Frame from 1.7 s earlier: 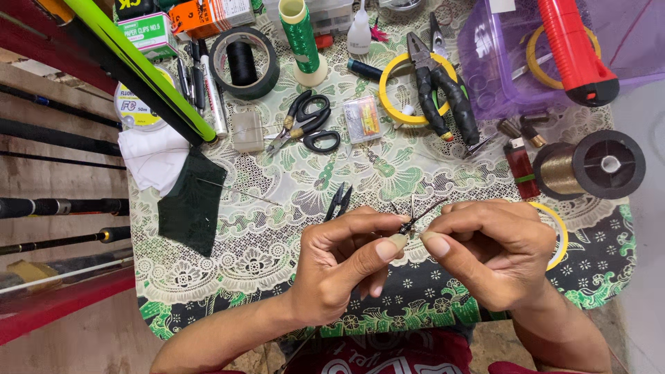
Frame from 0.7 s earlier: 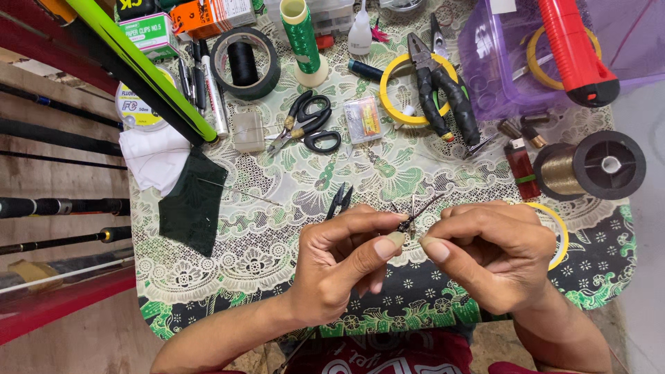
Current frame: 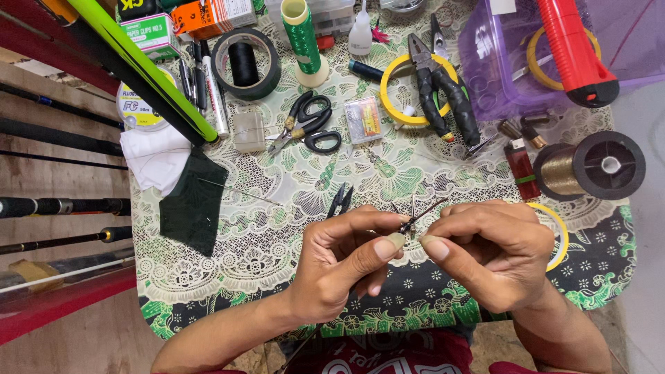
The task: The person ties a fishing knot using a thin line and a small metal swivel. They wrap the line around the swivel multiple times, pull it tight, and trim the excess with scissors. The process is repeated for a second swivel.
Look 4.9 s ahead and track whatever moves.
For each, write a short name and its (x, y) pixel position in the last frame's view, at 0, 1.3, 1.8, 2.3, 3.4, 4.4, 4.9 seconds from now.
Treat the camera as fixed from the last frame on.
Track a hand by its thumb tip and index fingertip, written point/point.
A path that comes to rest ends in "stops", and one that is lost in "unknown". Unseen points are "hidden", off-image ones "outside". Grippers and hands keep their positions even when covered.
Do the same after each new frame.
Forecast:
left hand: (389, 245)/(403, 221) (389, 248)/(402, 226) (392, 251)/(402, 226) (391, 244)/(399, 218) (389, 245)/(405, 221) (402, 250)/(393, 223) (398, 247)/(390, 209)
right hand: (428, 241)/(433, 242) (423, 240)/(429, 247) (424, 245)/(427, 246) (420, 251)/(423, 252) (431, 242)/(434, 246) stops

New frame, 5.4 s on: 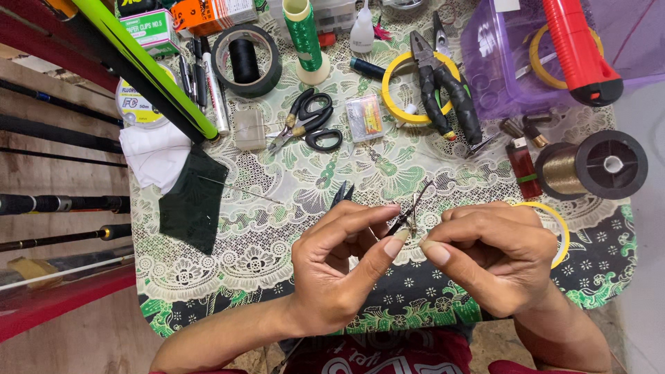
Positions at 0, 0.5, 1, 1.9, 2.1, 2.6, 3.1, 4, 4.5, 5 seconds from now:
left hand: (398, 242)/(395, 209) (399, 246)/(399, 216) (401, 244)/(397, 216) (400, 242)/(394, 219) (401, 241)/(390, 218) (393, 239)/(389, 220) (396, 240)/(387, 221) (394, 243)/(386, 224) stops
right hand: (428, 245)/(430, 246) (431, 243)/(434, 244) (441, 249)/(442, 250) (429, 259)/(432, 260) (429, 261)/(432, 261) (433, 260)/(435, 260) (438, 261)/(440, 262) (429, 264)/(438, 267) (439, 253)/(441, 254) (432, 237)/(437, 244)

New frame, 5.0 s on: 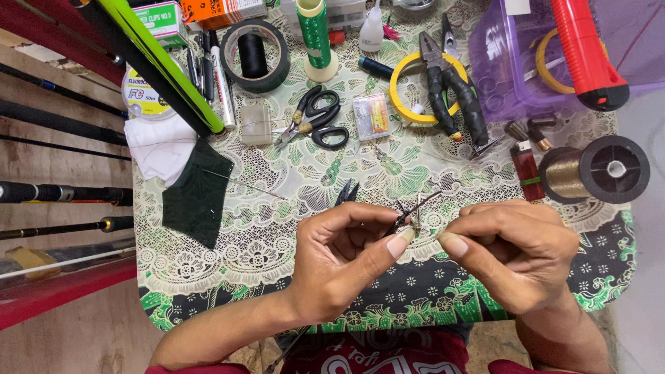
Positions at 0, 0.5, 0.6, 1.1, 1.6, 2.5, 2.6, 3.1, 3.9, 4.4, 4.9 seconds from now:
thin black fishing rod tip section: (401, 219) (397, 222) (397, 222) (390, 225) (384, 221) (397, 235) (391, 238) (388, 237) (404, 228) (404, 226) (385, 240)
long thin metal needle: (244, 185) (244, 185) (244, 185) (244, 185) (244, 185) (244, 185) (244, 185) (238, 185) (244, 205) (244, 204) (292, 177)
left hand: (402, 245)/(400, 223) (409, 249)/(404, 222) (409, 249)/(404, 222) (408, 241)/(409, 228) (404, 236)/(405, 222) (404, 253)/(411, 230) (399, 257)/(407, 237) (389, 255)/(408, 228) (405, 239)/(420, 220) (403, 238)/(417, 214) (386, 255)/(402, 230)
right hand: (443, 234)/(447, 241) (442, 239)/(444, 240) (441, 237)/(442, 238) (431, 237)/(432, 241) (427, 223)/(430, 229) (304, 181)/(304, 167) (276, 189)/(278, 180) (236, 192)/(247, 191) (233, 210)/(241, 209) (233, 210)/(240, 209) (268, 186)/(276, 183)

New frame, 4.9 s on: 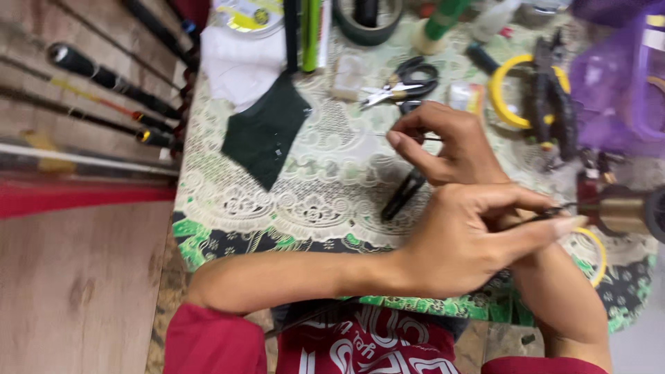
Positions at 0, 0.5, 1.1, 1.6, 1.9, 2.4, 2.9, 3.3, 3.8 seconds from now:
thin black fishing rod tip section: (545, 215) (542, 208) (532, 203) (530, 204) (529, 203) (529, 204) (531, 205) (537, 205) (539, 212)
long thin metal needle: (400, 136) (654, 227) (601, 249) (599, 251) (600, 250) (603, 251) (604, 248) outside hidden
left hand: (558, 228)/(562, 210) (568, 227)/(563, 213) (547, 216)/(541, 206) (542, 218)/(539, 206) (543, 217)/(539, 208) (543, 220)/(537, 205) (547, 221)/(539, 208) (559, 220)/(551, 212) (562, 227)/(557, 220)
right hand: (390, 136)/(394, 136) outside (637, 262)/(640, 261) (624, 261)/(634, 259) (629, 259)/(632, 258) (626, 261)/(636, 259) (624, 257)/(633, 257) outside (493, 152)/(497, 151)

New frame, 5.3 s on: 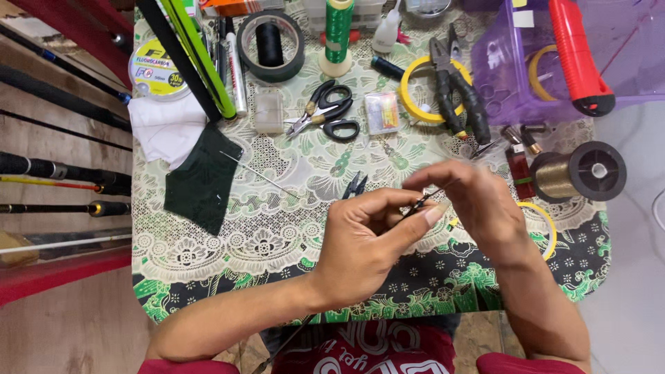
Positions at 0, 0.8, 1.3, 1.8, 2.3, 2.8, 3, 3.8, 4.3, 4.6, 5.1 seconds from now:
thin black fishing rod tip section: (417, 206) (414, 194) (425, 194) (432, 190) (435, 190) (437, 190) (437, 189) (438, 187) (437, 185) (438, 184) (438, 190)
left hand: (435, 214)/(433, 209) (436, 209)/(427, 193) (434, 211)/(416, 200) (436, 210)/(426, 186) (434, 209)/(427, 183) (434, 209)/(432, 186) (432, 209)/(430, 186) (430, 206)/(432, 188) (432, 206)/(432, 186) (434, 205)/(435, 185) (435, 209)/(427, 175)
right hand: (473, 176)/(419, 181) (448, 214)/(445, 216) (467, 216)/(461, 206) (468, 227)/(469, 215) (465, 224)/(468, 214) (464, 224)/(467, 214) (464, 226)/(469, 218) (479, 223)/(479, 217) (474, 225)/(474, 217) (465, 223)/(468, 221) (465, 223)/(468, 221)

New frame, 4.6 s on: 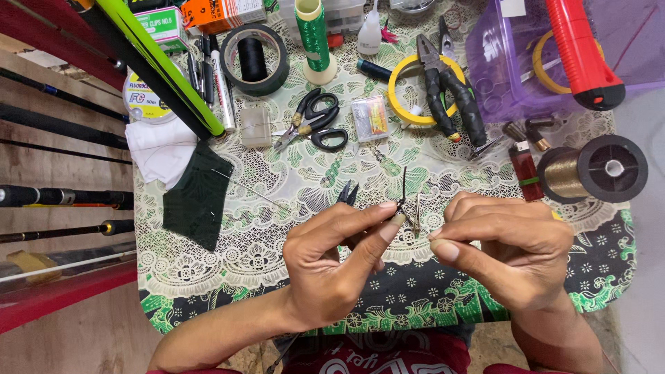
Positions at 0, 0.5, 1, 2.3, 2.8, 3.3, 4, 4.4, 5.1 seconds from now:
thin black fishing rod tip section: (398, 207) (399, 213) (401, 214) (392, 227) (390, 230) (387, 225) (385, 231) (391, 237) (390, 239)
long thin metal needle: (250, 190) (250, 190) (250, 190) (250, 190) (250, 190) (250, 190) (250, 190) (250, 190) (229, 196)
left hand: (396, 229)/(391, 210) (396, 234)/(387, 197) (391, 235)/(396, 210) (407, 245)/(400, 226) (406, 243)/(401, 230) (402, 237)/(398, 228) (398, 245)/(402, 222) (393, 256)/(401, 230) (382, 258)/(403, 223)
right hand: (431, 247)/(436, 244) (431, 247)/(435, 244) (434, 243)/(437, 242) (420, 240)/(421, 236) (418, 239)/(419, 236) (416, 235)/(418, 232) (376, 177)/(369, 177) (258, 199)/(266, 187) (225, 208)/(230, 208)

